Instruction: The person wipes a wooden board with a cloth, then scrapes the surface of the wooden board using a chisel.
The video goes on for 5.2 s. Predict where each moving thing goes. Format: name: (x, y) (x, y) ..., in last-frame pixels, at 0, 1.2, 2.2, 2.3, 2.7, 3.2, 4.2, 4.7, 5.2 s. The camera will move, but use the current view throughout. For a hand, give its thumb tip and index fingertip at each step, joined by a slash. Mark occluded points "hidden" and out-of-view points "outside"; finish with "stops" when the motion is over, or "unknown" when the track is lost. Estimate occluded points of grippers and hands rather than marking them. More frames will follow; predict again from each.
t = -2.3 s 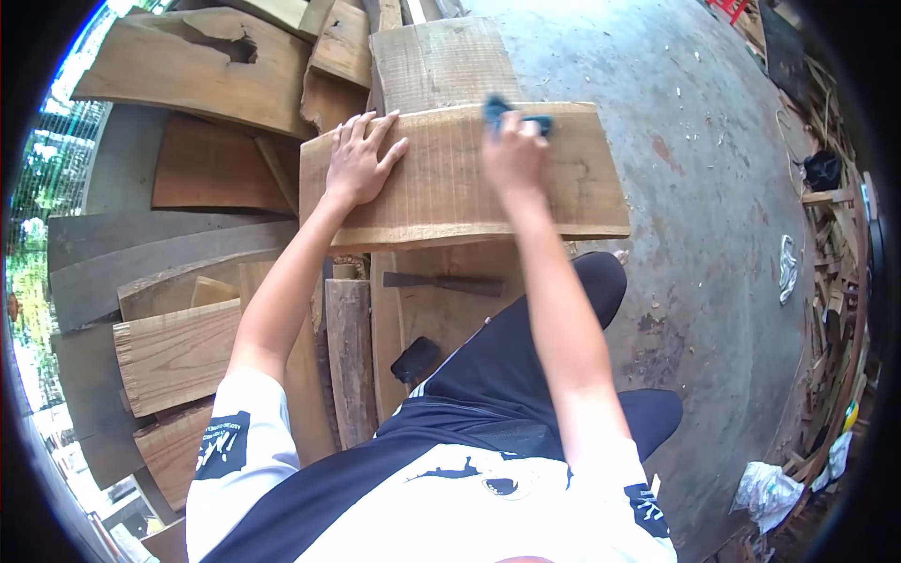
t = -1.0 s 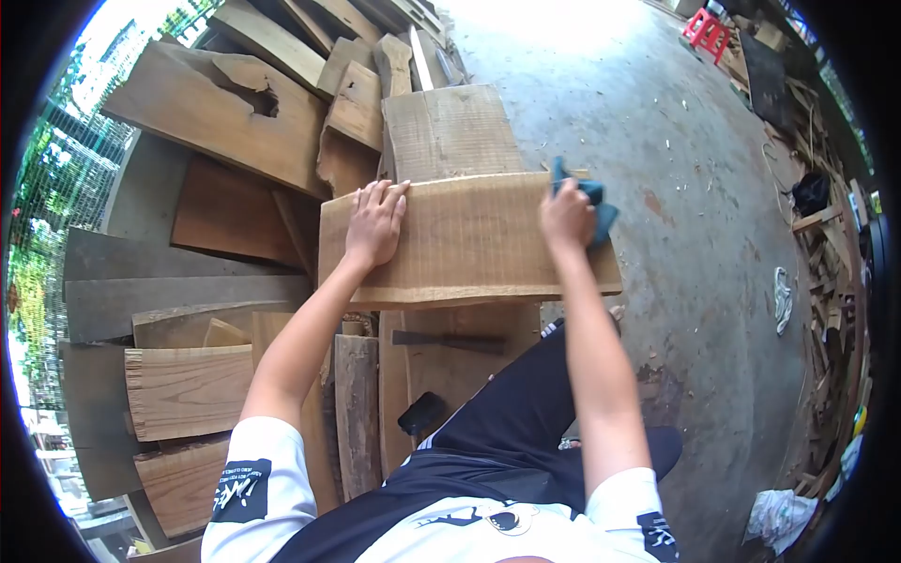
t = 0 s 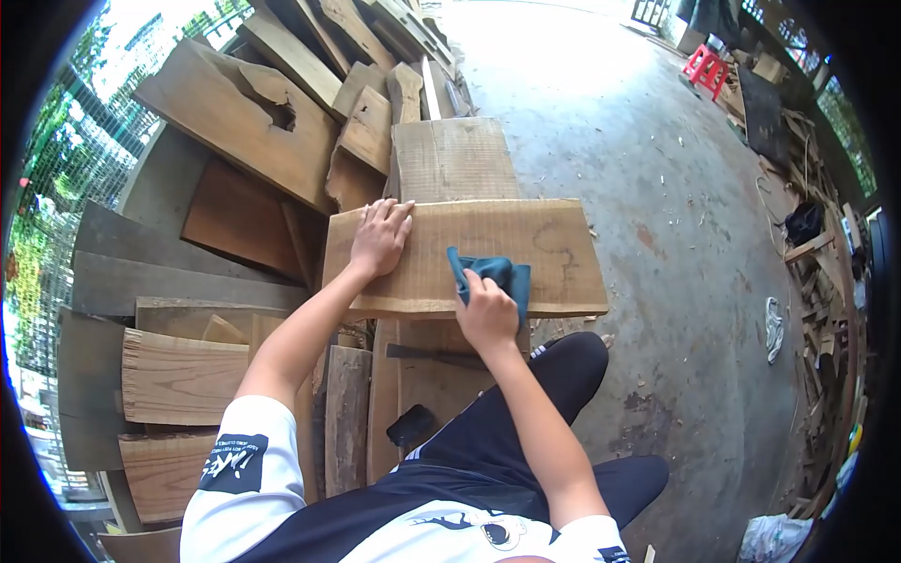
blue cloth: (493, 280) (466, 242) (540, 226) (469, 253) (577, 231) (593, 234) (466, 225) (438, 217) (456, 230)
right hand: (460, 295)/(468, 272) (440, 266)/(443, 245) (504, 224)/(518, 218) (444, 275)/(451, 258) (550, 229)/(563, 224) (576, 235)/(587, 235) (461, 249)/(458, 230) (428, 230)/(436, 217) (461, 225)/(475, 219)

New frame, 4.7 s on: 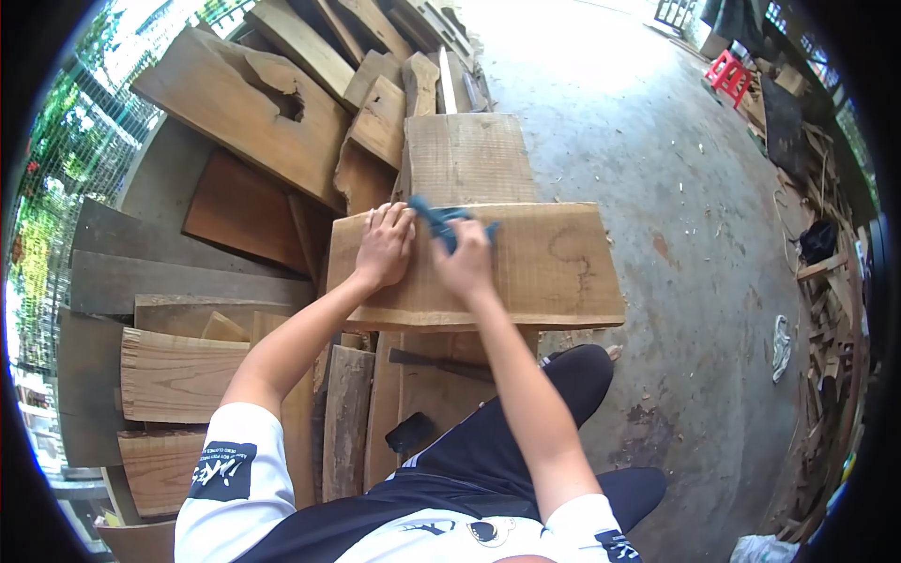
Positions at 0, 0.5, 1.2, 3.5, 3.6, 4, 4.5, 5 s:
blue cloth: (449, 224) (467, 240) (484, 218) (438, 268) (383, 248) (447, 262) (436, 244) (454, 252)
left hand: (410, 233)/(416, 207) (424, 217)/(428, 202) (486, 238)/(485, 219) (444, 292)/(446, 277) (387, 265)/(383, 253) (456, 294)/(458, 280) (445, 267)/(442, 256) (453, 273)/(454, 259)
right hand: (437, 238)/(447, 223) (473, 236)/(488, 229) (487, 258)/(500, 227) unknown

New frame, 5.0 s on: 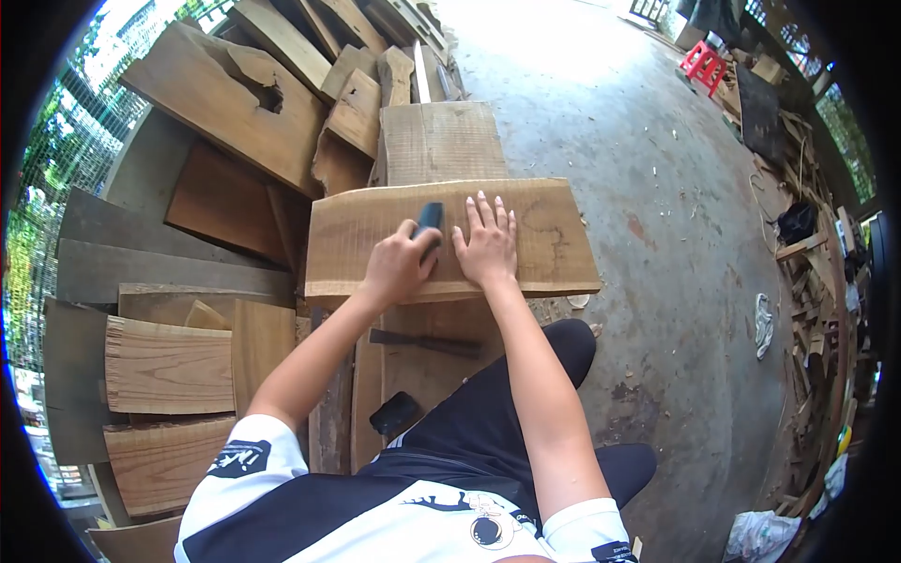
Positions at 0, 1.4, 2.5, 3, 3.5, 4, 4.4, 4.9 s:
blue cloth: (429, 224) (394, 181) (428, 191) (452, 234) (421, 373) (412, 359) stops
wide-bladed chisel: (425, 342) (425, 342) (425, 342) (425, 342) (418, 344) (425, 339) (500, 342) (495, 286)
left hand: (429, 244)/(430, 231) (403, 192)/(389, 187) (433, 210)/(420, 205) (450, 257)/(443, 244) (422, 383)/(432, 354) (412, 253)/(409, 249) (442, 181)/(437, 180) (490, 162)/(477, 172)
right hand: (457, 229)/(473, 199) (457, 229)/(474, 198) (465, 225)/(473, 198) (471, 226)/(475, 199) (430, 359)/(432, 351) (444, 355)/(448, 346) (519, 393)/(522, 354) (494, 338)/(502, 296)

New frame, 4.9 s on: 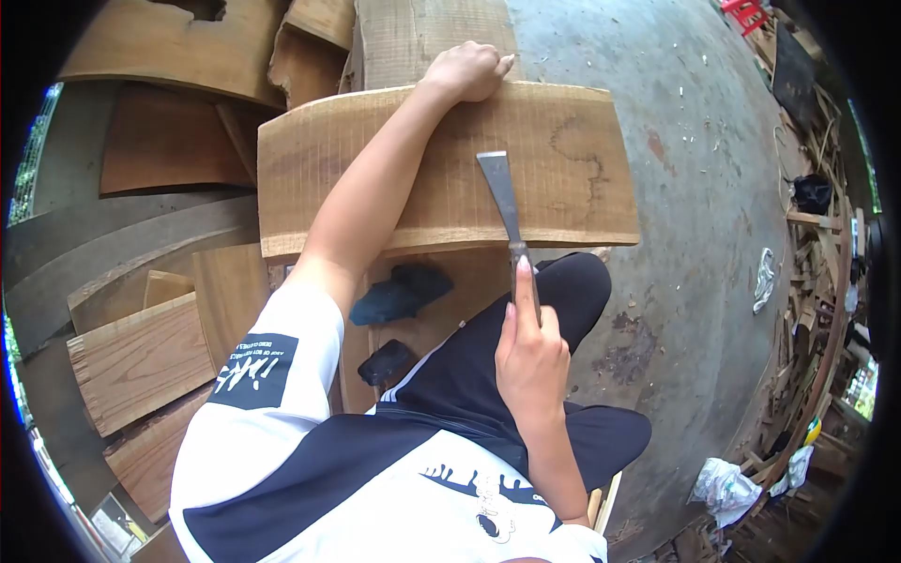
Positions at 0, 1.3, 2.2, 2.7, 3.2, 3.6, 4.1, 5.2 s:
wide-bladed chisel: (517, 246) (514, 224) (516, 208) (516, 182) (514, 197) (516, 195) (517, 170) (523, 181)
left hand: (508, 58)/(487, 68) (482, 76)/(500, 67) (505, 68)/(490, 72) (492, 79)/(487, 76) (488, 81)/(483, 80) (487, 77)/(482, 79) (480, 81)/(477, 83) (472, 78)/(470, 79)
right hand: (509, 310)/(526, 258) (506, 288)/(521, 238) (505, 273)/(526, 220) (507, 245)/(529, 191) (502, 259)/(524, 205) (507, 257)/(528, 205) (508, 232)/(528, 181) (517, 238)/(534, 188)

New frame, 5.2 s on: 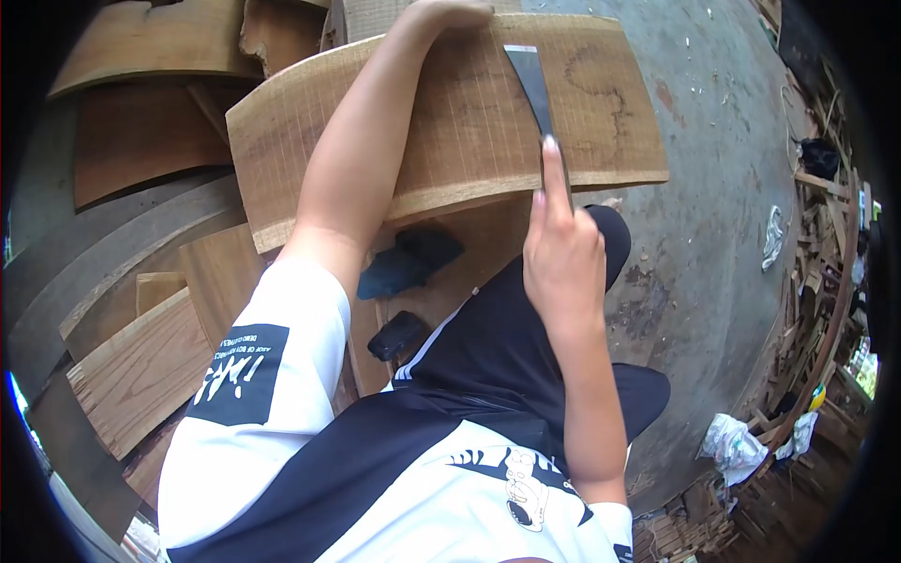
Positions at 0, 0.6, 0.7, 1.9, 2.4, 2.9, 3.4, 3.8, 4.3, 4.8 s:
wide-bladed chisel: (546, 134) (556, 147) (556, 129) (571, 142) (577, 142) (585, 149) (596, 126) (600, 128) (609, 154) (611, 130)
right hand: (540, 199)/(558, 142) (547, 215)/(565, 160) (549, 199)/(568, 144) (558, 207)/(581, 154) (563, 203)/(587, 153) (570, 209)/(594, 157) (585, 181)/(605, 133) (589, 187)/(611, 138) (596, 211)/(617, 164) (601, 191)/(625, 139)

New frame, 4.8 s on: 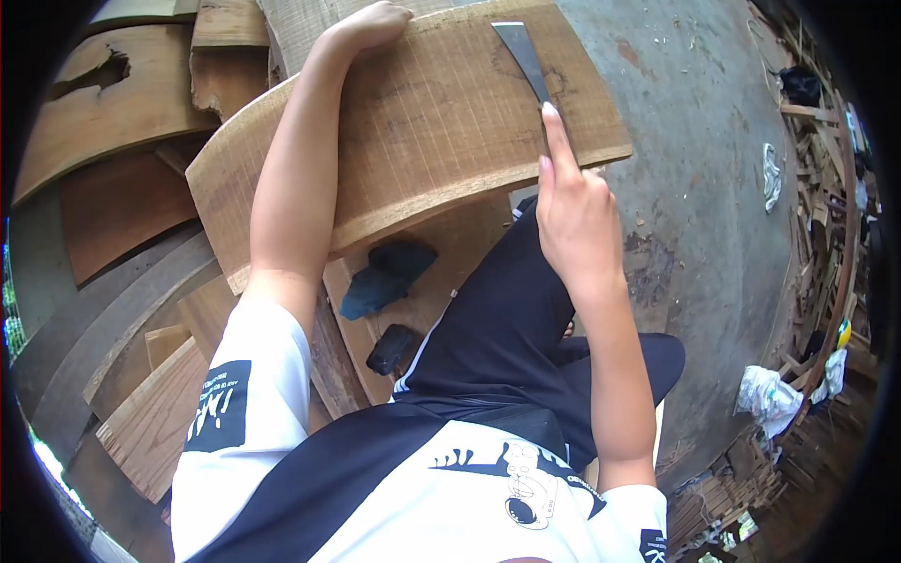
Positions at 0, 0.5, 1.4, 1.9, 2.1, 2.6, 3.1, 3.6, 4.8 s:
wide-bladed chisel: (543, 101) (562, 123) (569, 110) (588, 150) (585, 117) (593, 121) (590, 101) (596, 111) (589, 124)
left hand: (396, 15)/(406, 19) (396, 14)/(399, 15) (412, 14)/(404, 21) (415, 13)/(402, 18) (413, 14)/(412, 20) (414, 19)/(410, 19) (422, 18)/(416, 25) (422, 17)/(410, 19) (404, 12)/(411, 18)
right hand: (548, 169)/(561, 107) (564, 181)/(573, 129) (569, 176)/(580, 124) (586, 212)/(597, 160) (580, 177)/(594, 125) (591, 177)/(602, 129) (587, 161)/(600, 113) (592, 164)/(603, 117) (585, 183)/(600, 132)

